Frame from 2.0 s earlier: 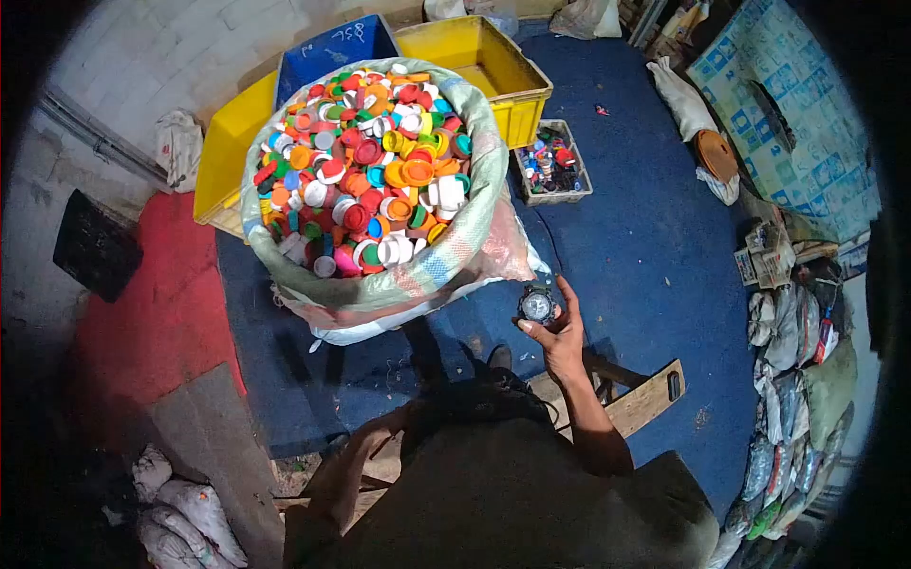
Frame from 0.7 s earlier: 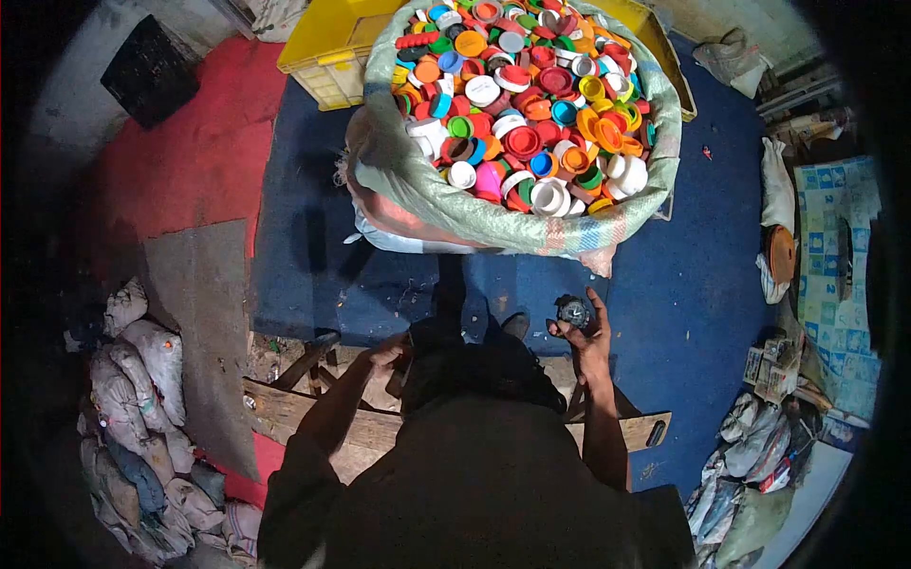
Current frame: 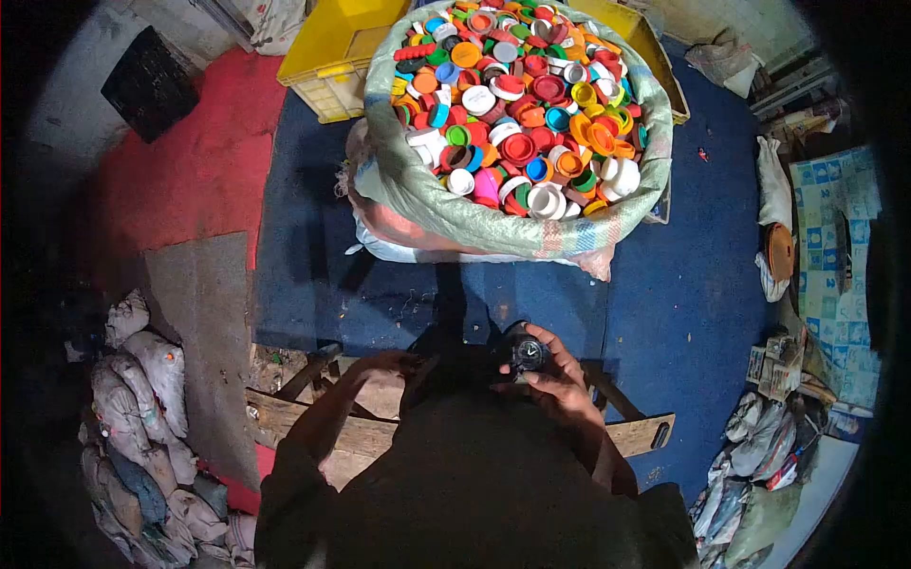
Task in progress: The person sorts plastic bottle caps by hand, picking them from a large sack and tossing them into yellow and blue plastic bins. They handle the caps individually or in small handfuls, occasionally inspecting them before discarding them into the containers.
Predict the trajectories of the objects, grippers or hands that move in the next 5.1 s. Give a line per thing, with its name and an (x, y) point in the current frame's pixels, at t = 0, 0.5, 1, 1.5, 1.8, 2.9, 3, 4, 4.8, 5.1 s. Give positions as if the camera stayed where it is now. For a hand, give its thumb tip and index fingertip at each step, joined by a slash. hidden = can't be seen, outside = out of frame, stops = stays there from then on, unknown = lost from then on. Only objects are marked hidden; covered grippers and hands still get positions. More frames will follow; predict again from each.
black wristwatch: (528, 351) (516, 384) (510, 367) (509, 365) (515, 364) (479, 358) (477, 356) hidden hidden hidden
left hand: (409, 374)/(423, 355) (439, 348)/(447, 331) (469, 356)/(479, 337) (479, 376)/(483, 335) (494, 384)/(502, 342) (465, 379)/(475, 335) (462, 378)/(471, 334) (439, 364)/(439, 307) (425, 142)/(403, 105) (424, 144)/(407, 106)
right hand: (527, 378)/(526, 326) (514, 412)/(522, 364) (516, 393)/(517, 351) (520, 395)/(543, 342) (512, 389)/(546, 348) (475, 383)/(524, 339) (472, 382)/(520, 336) (485, 371)/(548, 321) (621, 190)/(655, 134) (619, 188)/(645, 141)

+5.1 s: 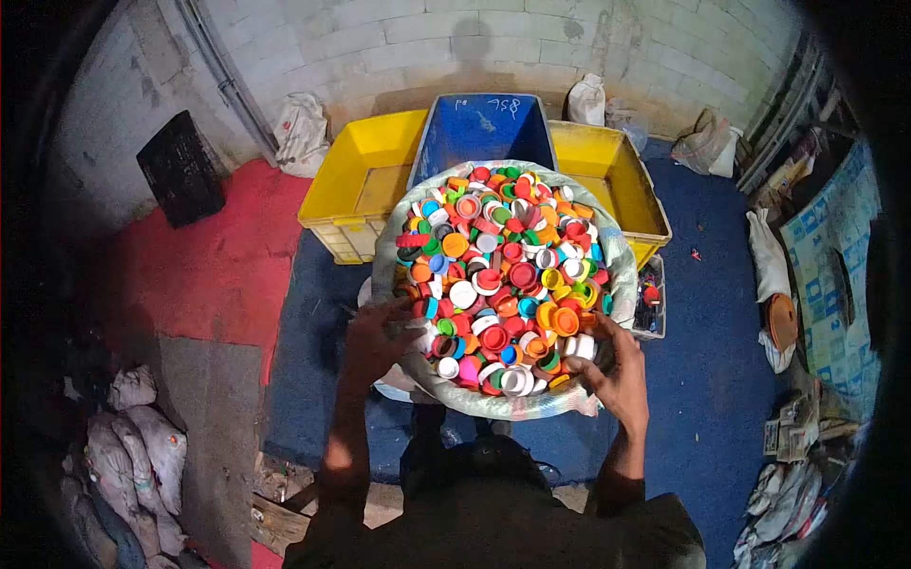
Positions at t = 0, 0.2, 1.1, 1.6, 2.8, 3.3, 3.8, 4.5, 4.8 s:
bunch of small white bottle caps: (423, 337) (422, 337) (351, 321) (363, 318) (462, 296) (457, 293) (341, 287) (328, 251) (341, 192)
bunch of large white bottle caps: (579, 347) (586, 344) hidden hidden (545, 323) (547, 324) (394, 327) (343, 248) (363, 179)
left hand: (419, 335)/(405, 301) (419, 333)/(413, 305) (341, 289)/(355, 291) (354, 289)/(367, 277) (468, 312)/(456, 268) (475, 310)/(466, 273) (312, 274)/(336, 261) (301, 232)/(316, 230) (300, 183)/(326, 191)
right hand: (575, 365)/(600, 318) (581, 358)/(608, 320) (422, 353)/(407, 326) (413, 346)/(410, 329) (559, 312)/(549, 288) (574, 310)/(549, 292) (406, 292)/(373, 287) (356, 228)/(344, 227) (362, 178)/(360, 176)

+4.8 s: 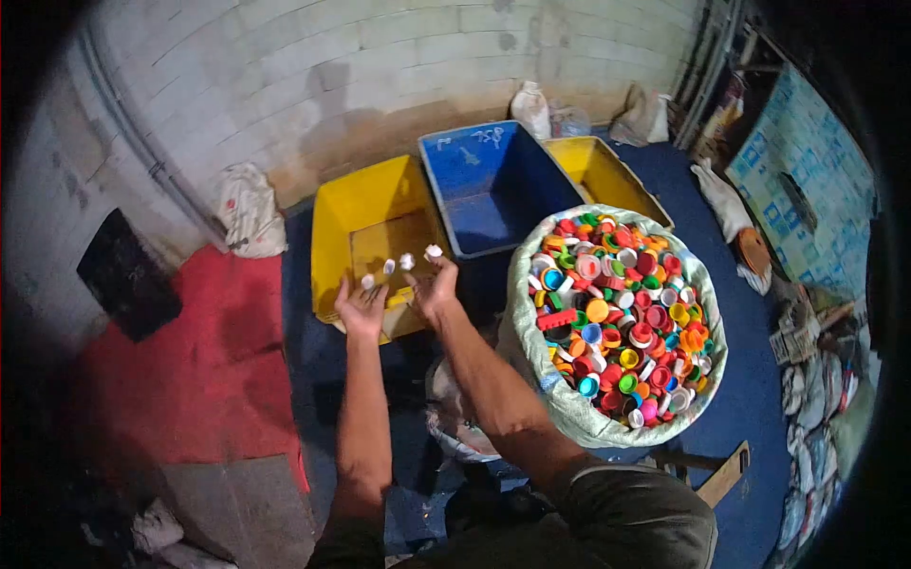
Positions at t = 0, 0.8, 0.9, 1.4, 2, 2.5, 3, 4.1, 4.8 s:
bunch of small white bottle caps: (377, 275) (374, 233) stops
bunch of red bottle caps: hidden hidden hidden hidden hidden hidden (623, 270) (621, 327) (607, 342)
bunch of red bottle caps: hidden hidden hidden hidden (684, 243) (722, 275) hidden hidden hidden
left hand: (339, 278)/(365, 278) (558, 317)/(543, 304) (589, 308)/(575, 294) (617, 290)/(602, 276) (623, 282)/(601, 266) (631, 282)/(599, 268) (606, 269)/(606, 262) (611, 305)/(620, 308) (592, 324)/(605, 313)
right hand: (429, 257)/(422, 254) (668, 409)/(667, 377) (703, 374)/(704, 347) (669, 272)/(662, 242) (684, 252)/(677, 232) (728, 259)/(722, 252) (703, 297)/(700, 279) (671, 330)/(667, 316) (667, 308)/(657, 285)

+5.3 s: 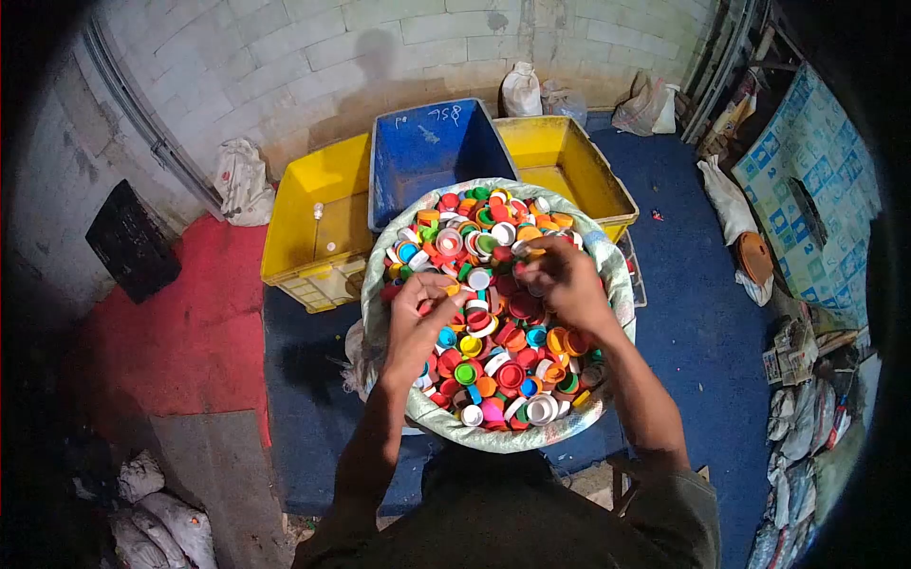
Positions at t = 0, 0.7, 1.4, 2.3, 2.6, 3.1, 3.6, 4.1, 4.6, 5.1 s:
bunch of red bottle caps: (426, 306) (427, 284) (429, 262) hidden hidden (410, 176) stops
bunch of red bottle caps: (524, 269) (610, 305) (543, 259) hidden hidden hidden hidden hidden hidden hidden
left hand: (460, 296)/(450, 283) (508, 294)/(507, 261) (428, 228)/(439, 223) (376, 166)/(381, 167) (406, 243)/(392, 229) (425, 263)/(407, 242) (424, 259)/(409, 240) (425, 260)/(413, 239) (424, 257)/(414, 234) (483, 311)/(465, 286)
right hand: (535, 275)/(532, 248) (623, 288)/(606, 269) (560, 282)/(534, 235) (513, 156)/(525, 147) (595, 214)/(595, 186) (598, 313)/(605, 286) (585, 328)/(587, 305) (584, 328)/(584, 306) (586, 321)/(585, 300) (580, 320)/(580, 299)

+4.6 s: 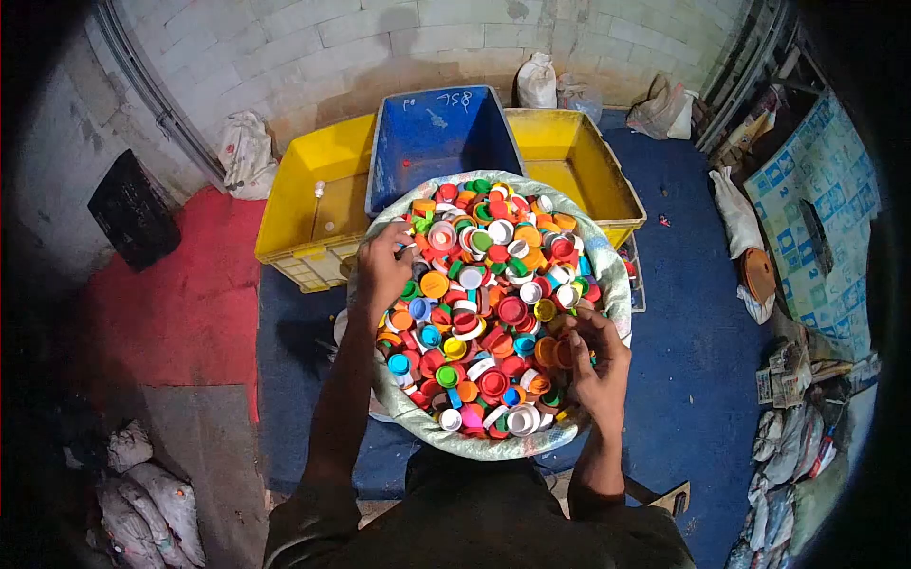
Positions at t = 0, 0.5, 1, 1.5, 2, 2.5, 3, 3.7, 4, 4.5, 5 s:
bunch of green bottle caps: hidden hidden hidden hidden hidden hidden hidden (431, 244) (393, 273) (408, 283) hidden
bunch of light and dark green bottle caps: hidden hidden hidden hidden hidden hidden (545, 251) (484, 240) hidden hidden hidden
left hand: (414, 251)/(406, 225) (470, 315)/(453, 287) (482, 314)/(454, 281) (491, 311)/(466, 268) (463, 300)/(436, 264) (467, 290)/(450, 256) (445, 271)/(455, 233) (435, 254)/(425, 220) (386, 257)/(395, 243) (412, 264)/(414, 251) (457, 257)/(452, 245)
right hand: (578, 336)/(579, 314) (572, 335)/(574, 312) (562, 344)/(564, 322) (581, 326)/(584, 296) (554, 302)/(545, 264) (522, 278)/(526, 247) (548, 258)/(546, 234) (506, 252)/(506, 235) (486, 252)/(490, 227) (485, 251)/(484, 225) (491, 245)/(490, 225)

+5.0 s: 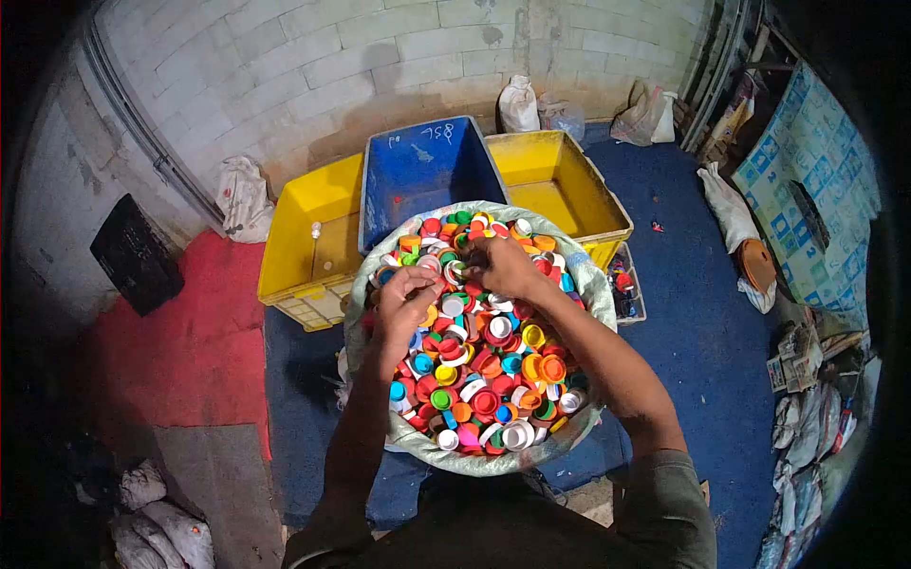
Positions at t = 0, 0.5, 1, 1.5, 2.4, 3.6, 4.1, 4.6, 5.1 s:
bunch of light and dark green bottle caps: hidden hidden hidden hidden (598, 324) (571, 351) (602, 346) (649, 260) (603, 207)
left hand: (440, 287)/(434, 276) (430, 289)/(424, 281) (431, 282)/(427, 274) (430, 281)/(426, 274) (477, 248)/(473, 226) (454, 254)/(454, 249) (444, 232)/(437, 230) (589, 177)/(592, 184) (567, 155)/(564, 160)
right hand: (473, 272)/(471, 254) (464, 274)/(466, 252) (463, 266)/(464, 255) (473, 267)/(460, 247) (606, 312)/(591, 292) (580, 346)/(575, 318) (619, 358)/(602, 317) (651, 272)/(647, 248) (620, 215)/(616, 207)

